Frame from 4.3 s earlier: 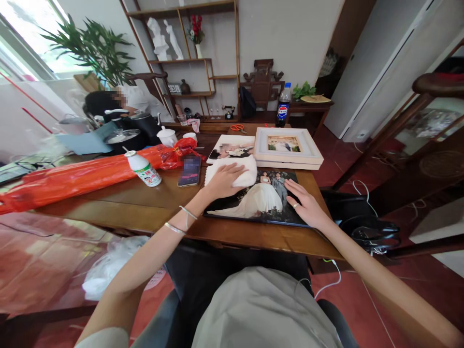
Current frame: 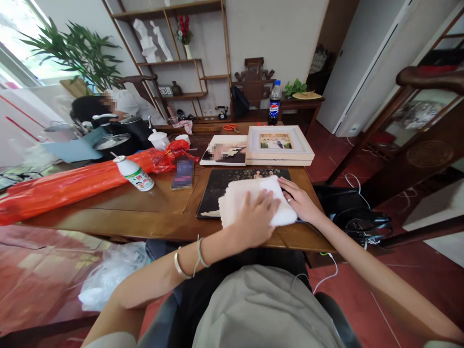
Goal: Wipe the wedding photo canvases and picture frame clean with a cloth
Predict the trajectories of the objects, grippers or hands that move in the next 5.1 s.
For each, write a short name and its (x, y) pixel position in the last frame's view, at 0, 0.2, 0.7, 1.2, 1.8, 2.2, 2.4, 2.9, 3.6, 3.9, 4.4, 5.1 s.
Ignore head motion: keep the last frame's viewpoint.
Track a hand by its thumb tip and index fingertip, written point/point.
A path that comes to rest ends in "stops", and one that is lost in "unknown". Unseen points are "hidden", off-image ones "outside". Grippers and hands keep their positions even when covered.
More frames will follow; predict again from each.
white folded cloth: (257, 202) (244, 180) (248, 185) (274, 172) (261, 219) (250, 181) (252, 180) (251, 192) (249, 209) (231, 173) (251, 208) (221, 179)
left hand: (271, 222)/(278, 199) (259, 196)/(266, 178) (265, 199)/(268, 184) (292, 177)/(287, 175) (273, 239)/(285, 214) (262, 195)/(270, 178) (264, 192)/(270, 175) (262, 210)/(271, 190) (253, 232)/(270, 211) (244, 185)/(248, 169) (256, 231)/(273, 209) (234, 191)/(240, 174)

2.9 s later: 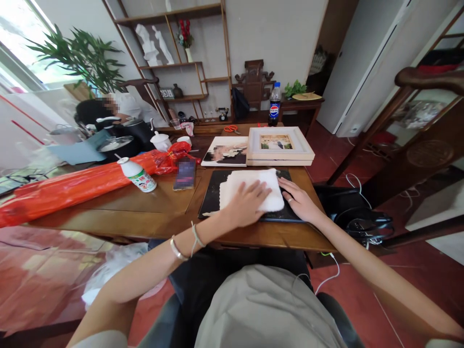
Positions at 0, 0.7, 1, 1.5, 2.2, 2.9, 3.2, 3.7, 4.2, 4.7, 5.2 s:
white folded cloth: (252, 192) (250, 209) (232, 174) (252, 208) (222, 180) (218, 174) (218, 187) (223, 195) (221, 183) (227, 178) (253, 205)
left hand: (263, 210)/(272, 191) (254, 232)/(271, 211) (245, 185)/(249, 170) (257, 231)/(274, 209) (235, 192)/(241, 175) (232, 184)/(232, 169) (229, 201)/(239, 183) (229, 214)/(243, 193) (234, 198)/(241, 180) (238, 192)/(244, 175) (263, 227)/(275, 205)

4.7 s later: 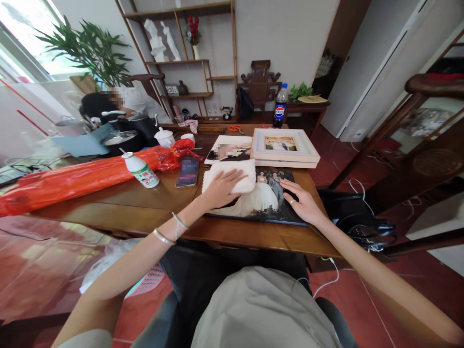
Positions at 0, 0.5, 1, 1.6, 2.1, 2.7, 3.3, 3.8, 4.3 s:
white folded cloth: (230, 178) (256, 207) (245, 176) (250, 203) (228, 184) (221, 180) (228, 218) (222, 175) (251, 200)
left hand: (241, 193)/(247, 176) (265, 229)/(278, 208) (257, 189)/(262, 173) (258, 227)/(272, 205) (239, 202)/(248, 184) (230, 196)/(236, 179) (229, 238)/(250, 216) (238, 186)/(239, 170) (263, 221)/(271, 200)

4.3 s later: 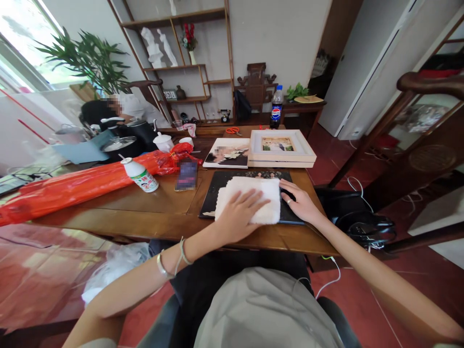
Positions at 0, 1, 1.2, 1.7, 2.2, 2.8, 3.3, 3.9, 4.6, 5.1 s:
white folded cloth: (249, 201) (249, 189) (259, 202) (253, 185) (267, 174) (252, 183) (253, 194) (246, 184) (243, 192) (247, 200)
left hand: (261, 222)/(269, 200) (264, 206)/(272, 183) (273, 225)/(282, 201) (271, 201)/(272, 187) (287, 179)/(279, 180) (264, 198)/(274, 180) (272, 217)/(276, 196) (265, 201)/(267, 181) (261, 210)/(264, 189) (267, 221)/(271, 197)

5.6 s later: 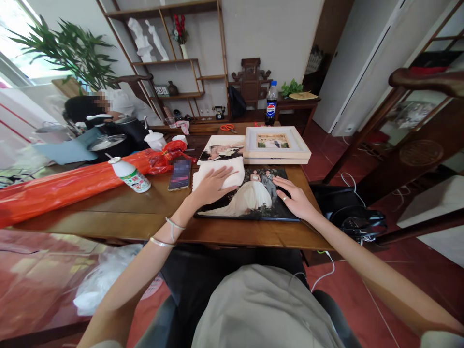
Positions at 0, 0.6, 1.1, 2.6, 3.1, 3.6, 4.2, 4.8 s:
white folded cloth: (219, 175) (241, 204) (228, 189) (240, 187) (236, 198) (247, 208) (216, 193) (219, 176)
left hand: (236, 188)/(238, 171) (263, 228)/(267, 203) (248, 203)/(250, 184) (254, 197)/(255, 180) (256, 213)/(257, 193) (269, 228)/(269, 203) (239, 206)/(239, 187) (239, 187)/(239, 173)

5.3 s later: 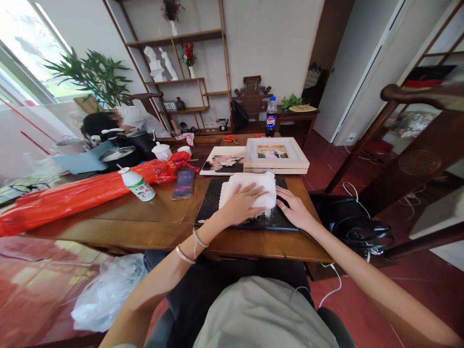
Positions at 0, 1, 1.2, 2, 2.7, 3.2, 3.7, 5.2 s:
white folded cloth: (248, 193) (218, 194) (222, 184) (223, 203) (233, 211) (232, 196) (249, 207) hidden
left hand: (266, 209)/(269, 192) (232, 211)/(235, 190) (235, 199)/(238, 180) (233, 221)/(243, 202) (242, 233)/(256, 211) (246, 212)/(252, 192) (265, 228)/(271, 203) unknown

